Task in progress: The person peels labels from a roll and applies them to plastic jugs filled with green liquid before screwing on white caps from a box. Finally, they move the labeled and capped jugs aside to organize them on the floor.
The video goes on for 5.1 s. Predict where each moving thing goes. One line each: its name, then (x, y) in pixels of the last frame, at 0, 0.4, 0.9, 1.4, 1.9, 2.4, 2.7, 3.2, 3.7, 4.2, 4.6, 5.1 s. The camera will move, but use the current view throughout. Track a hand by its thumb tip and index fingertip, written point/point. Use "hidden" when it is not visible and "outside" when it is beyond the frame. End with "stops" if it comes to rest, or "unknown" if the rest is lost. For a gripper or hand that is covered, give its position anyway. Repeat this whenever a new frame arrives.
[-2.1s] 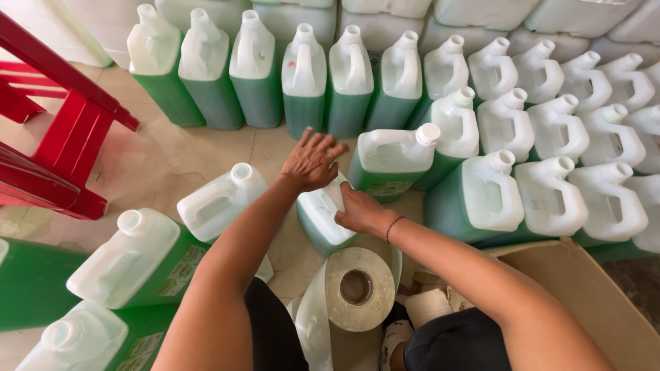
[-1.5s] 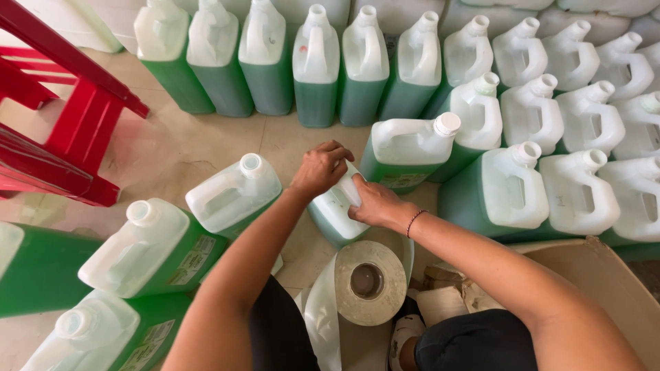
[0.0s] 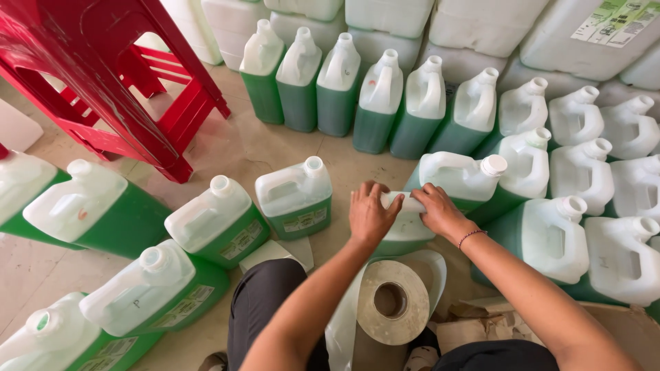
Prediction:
plastic jug of green liquid: (400, 229) (405, 227) (405, 225) (403, 224) (394, 234) (393, 234) (388, 241) (388, 241) (385, 234) (385, 235) (380, 235) (378, 235)
left hand: (400, 198)/(387, 190) (392, 196)/(399, 187) (396, 193)/(389, 186) (389, 193)/(392, 190) (393, 203)/(387, 182) (284, 140)/(361, 107) (280, 144)/(356, 110) (344, 164)/(372, 155) (384, 219)/(372, 188) (388, 217)/(373, 192) (387, 215)/(369, 189) (385, 215)/(367, 187)
right hand: (423, 212)/(412, 196) (425, 210)/(413, 198) (426, 207)/(412, 193) (424, 212)/(411, 198) (419, 221)/(406, 206) (425, 215)/(416, 199) (392, 200)/(400, 170) (362, 184)/(363, 177) (365, 209)/(369, 189) (362, 204)/(373, 189) stops

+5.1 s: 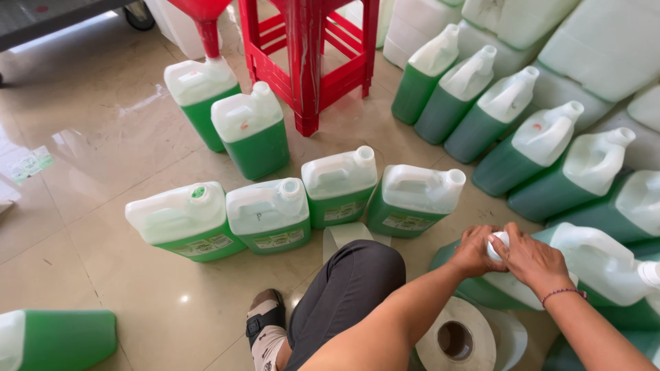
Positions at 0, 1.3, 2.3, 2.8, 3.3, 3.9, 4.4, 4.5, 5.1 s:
plastic jug of green liquid: (495, 282) (504, 290) (510, 306) (465, 292) outside outside outside outside outside
white screw cap: (498, 244) (503, 250) (486, 252) hidden hidden hidden hidden hidden outside
left hand: (510, 267)/(500, 230) (515, 275)/(506, 237) (539, 281)/(554, 268) (502, 226)/(509, 211) (133, 206)/(140, 170) outside outside outside outside
right hand: (493, 240)/(512, 239) (498, 238)/(518, 241) (544, 295)/(554, 277) unknown

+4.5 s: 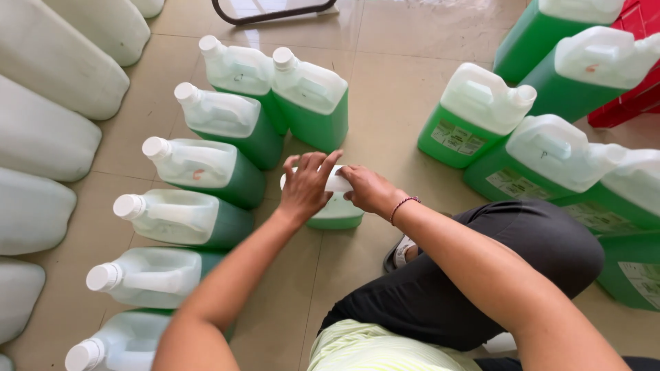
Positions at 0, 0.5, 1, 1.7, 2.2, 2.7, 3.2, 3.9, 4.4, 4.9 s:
plastic jug of green liquid: (330, 203) (325, 211) (321, 233) (328, 202) (304, 162) (301, 140) (349, 155) hidden hidden hidden
white screw cap: hidden (296, 205) (292, 264) (302, 192) (270, 148) (259, 122) hidden hidden hidden hidden
left hand: (329, 192)/(336, 162) (319, 235)/(340, 224) (332, 265)/(345, 251) (323, 229)/(344, 219) (296, 188)/(313, 176) (281, 168)/(301, 157) (416, 94)/(441, 92) outside outside outside
right hand: (348, 197)/(340, 175) (359, 220)/(345, 199) (360, 276)/(345, 253) (359, 211)/(351, 188) (344, 170)/(322, 136) (341, 165)/(318, 131) (429, 96)/(424, 70) outside outside outside

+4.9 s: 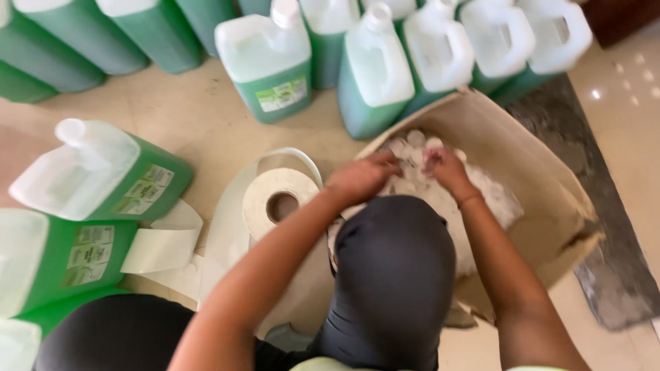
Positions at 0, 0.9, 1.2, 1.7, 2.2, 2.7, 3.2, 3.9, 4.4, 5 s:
plastic jug of green liquid: (105, 175) (105, 175) (105, 175) (105, 175) (105, 175) (102, 158) (103, 156) (101, 154) (106, 155) (123, 168)
white screw cap: hidden (415, 147) (419, 74) (250, 71) (44, 84) (73, 113) (74, 105) (57, 112) (84, 108) (85, 107)
left hand: (381, 179)/(399, 175) (394, 180)/(410, 169) (344, 100)/(357, 89) (248, 96)/(243, 69) (34, 148)/(4, 127) (60, 149)/(47, 132) (61, 150)/(46, 131) (58, 147)/(43, 131) (73, 149)/(51, 137) (119, 139)/(96, 132)
right hand: (427, 160)/(425, 157) (414, 150)/(414, 134) (442, 55)/(423, 48) (249, 47)/(242, 52) (34, 100)/(24, 87) (89, 122)/(51, 113) (72, 133)/(89, 91) (56, 123)/(24, 103) (95, 117)/(80, 95) (92, 118)/(71, 99)

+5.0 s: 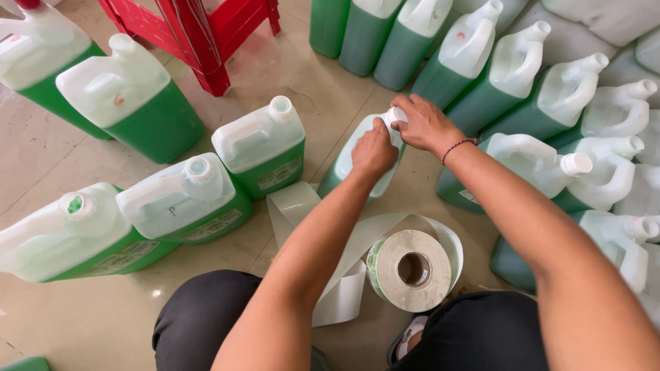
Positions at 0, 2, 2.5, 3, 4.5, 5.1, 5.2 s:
plastic jug of green liquid: (361, 160) hidden hidden (362, 199) (369, 196) (386, 195) (381, 196)

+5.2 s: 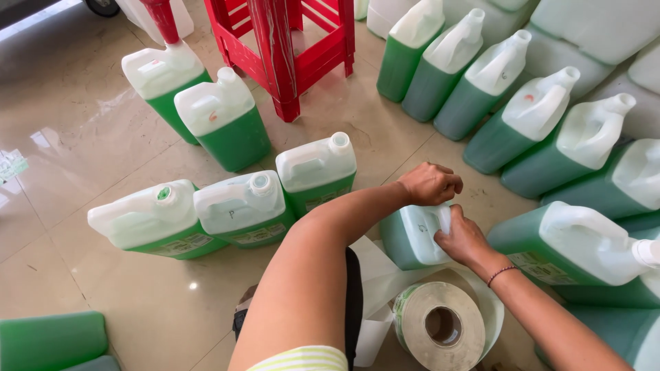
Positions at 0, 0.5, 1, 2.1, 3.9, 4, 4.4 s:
plastic jug of green liquid: (419, 235) (414, 239) (420, 235) (430, 236) (69, 227) (56, 247) (76, 329)
white screw cap: hidden (438, 186) (440, 186) (447, 188) hidden hidden (33, 328)
left hand: (451, 188)/(456, 190) (451, 193)/(443, 179) (451, 196)/(451, 185) (455, 190)/(466, 189) outside/(86, 203) outside/(38, 242) outside/(90, 322)

